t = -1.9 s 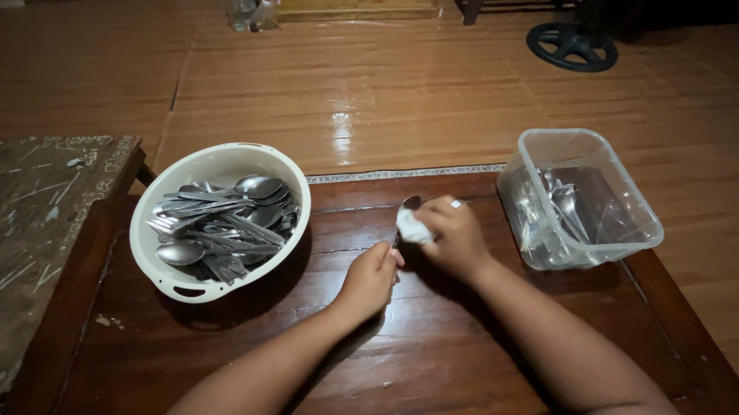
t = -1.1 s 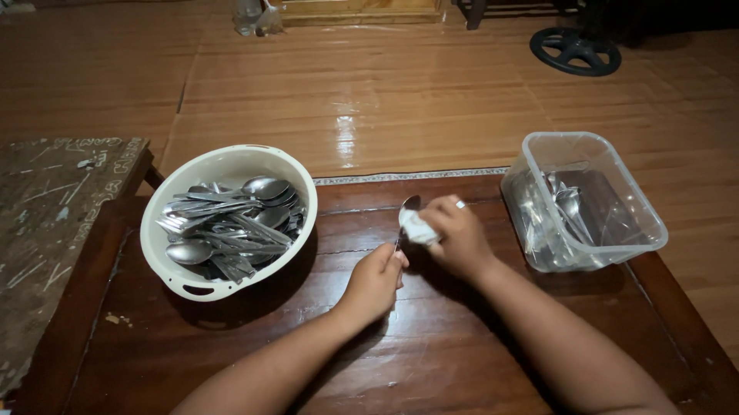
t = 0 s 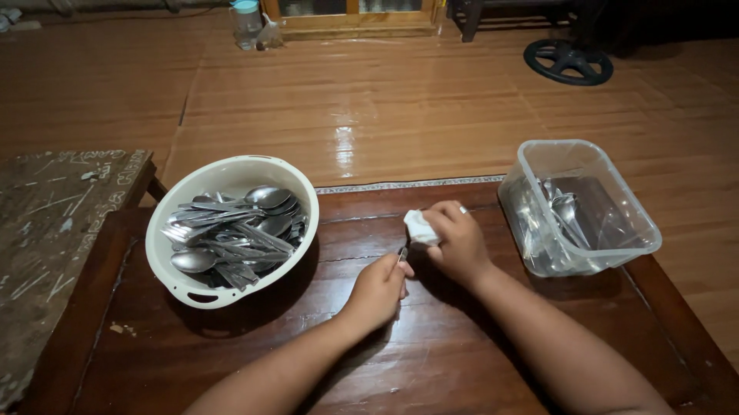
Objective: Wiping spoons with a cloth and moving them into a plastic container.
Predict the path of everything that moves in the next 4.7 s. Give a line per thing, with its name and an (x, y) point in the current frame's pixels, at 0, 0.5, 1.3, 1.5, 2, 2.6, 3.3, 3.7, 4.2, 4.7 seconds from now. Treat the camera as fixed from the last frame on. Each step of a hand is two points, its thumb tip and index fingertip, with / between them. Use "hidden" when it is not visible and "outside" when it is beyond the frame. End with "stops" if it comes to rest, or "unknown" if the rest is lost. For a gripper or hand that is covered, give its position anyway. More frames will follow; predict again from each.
white cloth: (420, 227) (414, 238) (413, 241) (423, 222) (419, 232) (425, 222) (428, 219) (420, 222) (414, 232) (423, 219)
right hand: (428, 242)/(421, 217) (417, 254)/(414, 227) (407, 255)/(405, 236) (421, 237)/(417, 220) (420, 245)/(409, 230) (426, 238)/(419, 219) (424, 230)/(424, 219) (417, 234)/(418, 220) (417, 245)/(411, 227) (423, 232)/(421, 216)

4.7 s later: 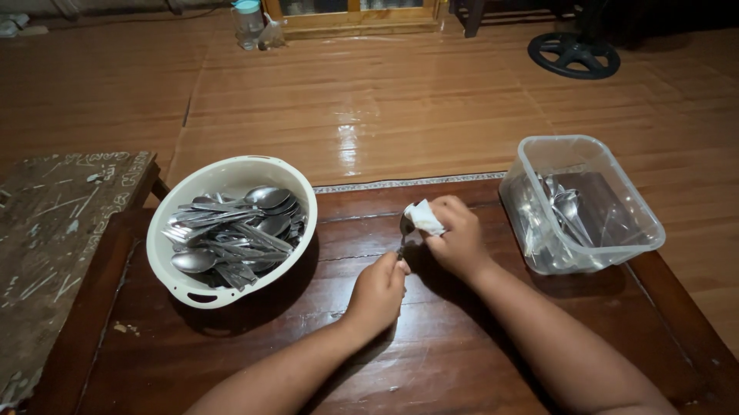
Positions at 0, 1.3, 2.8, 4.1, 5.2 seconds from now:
white cloth: (424, 218) (421, 213) (417, 219) (429, 218) (443, 207)
left hand: (400, 265)/(408, 277) (397, 262)/(409, 273) (396, 257)/(400, 266) stops
right hand: (424, 232)/(421, 215) (416, 226)/(422, 208) (430, 228)/(424, 212) (432, 235)/(425, 215) (443, 221)/(441, 204)

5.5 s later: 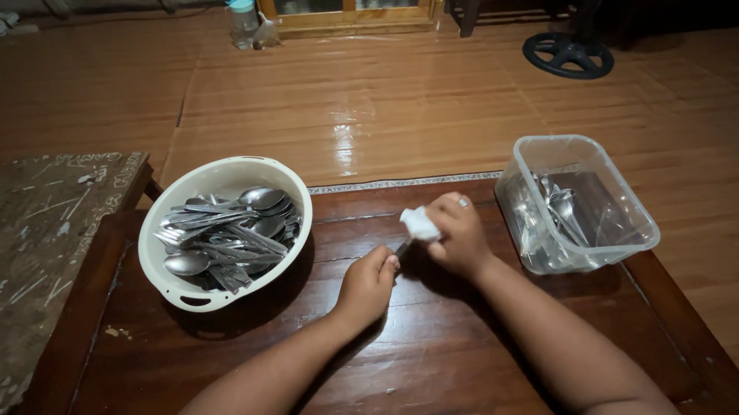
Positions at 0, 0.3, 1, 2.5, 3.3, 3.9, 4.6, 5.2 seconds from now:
white cloth: (419, 224) (419, 224) (431, 206) (415, 230) (429, 209) (430, 210) (408, 235) (412, 225)
right hand: (421, 235)/(420, 217) (423, 235)/(419, 219) (432, 221)/(427, 203) (423, 239)/(415, 224) (436, 221)/(429, 208) (436, 224)/(426, 207) (416, 245)/(409, 228) (417, 234)/(411, 228)

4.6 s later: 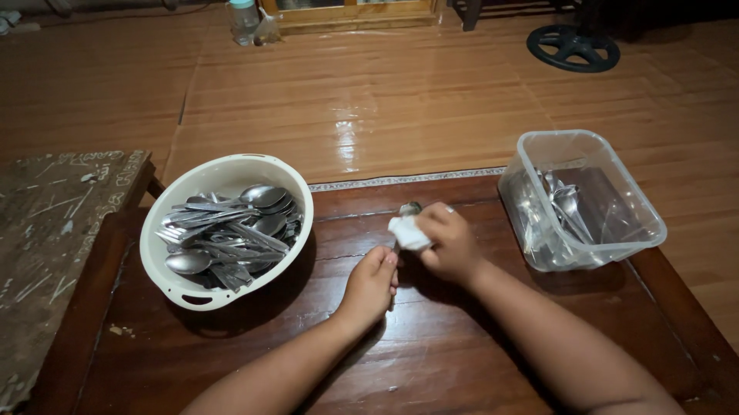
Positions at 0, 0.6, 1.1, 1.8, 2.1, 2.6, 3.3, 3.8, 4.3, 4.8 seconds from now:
metal spoon: (397, 247) (398, 241) (401, 242) (403, 241) (400, 244) (401, 244) (406, 240) (401, 249) (401, 231) (400, 253)
white cloth: (408, 233) (412, 224) (415, 219) (426, 210) (413, 228) (412, 223) (434, 207) (409, 229) (398, 245) (406, 233)
right hand: (416, 243)/(409, 226) (417, 232)/(411, 226) (424, 229)/(416, 218) (432, 218)/(426, 208) (417, 231)/(418, 221) (417, 235)/(417, 218) (431, 208)/(437, 203) (418, 237)/(412, 222) (408, 251)/(396, 237) (415, 240)/(408, 226)

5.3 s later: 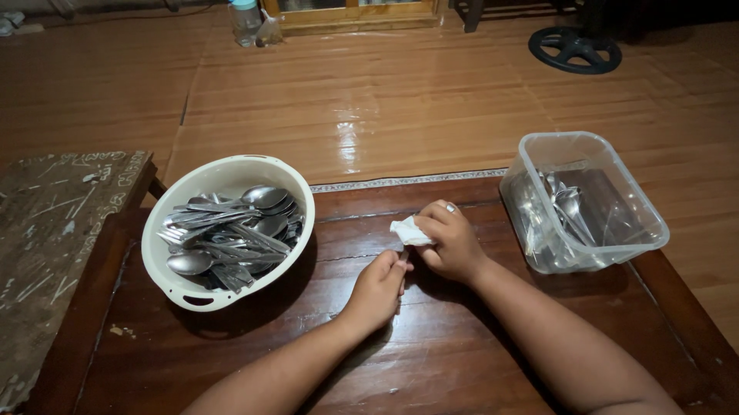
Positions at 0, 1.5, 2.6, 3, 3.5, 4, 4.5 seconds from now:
white cloth: (410, 232) (415, 230) (432, 200) (435, 211) (452, 203) (452, 198) (468, 189)
right hand: (413, 237)/(409, 225) (422, 239)/(414, 222) (438, 216)/(429, 199) (432, 217)/(432, 214) (444, 205)/(444, 204) (449, 216)/(442, 203) (460, 193)/(458, 185)

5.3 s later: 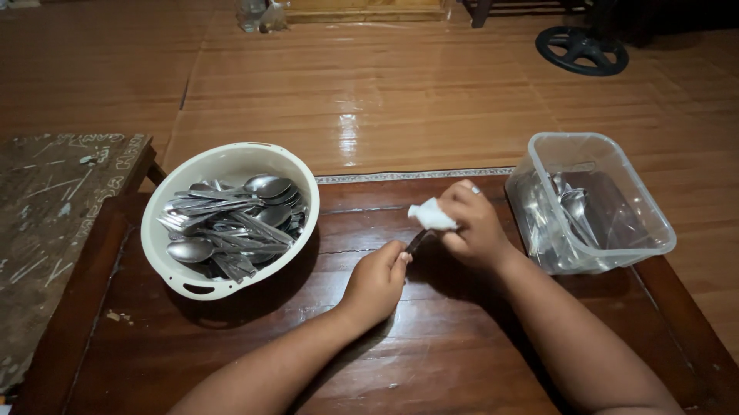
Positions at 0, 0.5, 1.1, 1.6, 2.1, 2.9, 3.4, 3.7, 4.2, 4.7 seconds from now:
metal spoon: (416, 241) (418, 239) (399, 233) (399, 225) (398, 229) (399, 230) (407, 237) (407, 228) (402, 238) (402, 235)
white cloth: (432, 216) (446, 195) (408, 234) (400, 261) (408, 235) (427, 221) (423, 235) (403, 243) (414, 217) (417, 219)
left hand: (404, 257)/(411, 260) (406, 258)/(416, 263) (373, 227)/(409, 241) (371, 227)/(399, 222) (368, 232)/(399, 226) (384, 235)/(405, 240) (396, 249)/(408, 248) (394, 266)/(407, 241) (395, 257)/(403, 259) (393, 255)/(400, 255)
right hand: (437, 227)/(431, 213) (449, 210)/(445, 196) (418, 244)/(413, 229) (404, 265)/(396, 250) (411, 247)/(409, 229) (430, 225)/(425, 219) (419, 240)/(417, 224) (407, 250)/(404, 235) (421, 231)/(418, 210) (417, 236)/(418, 220)

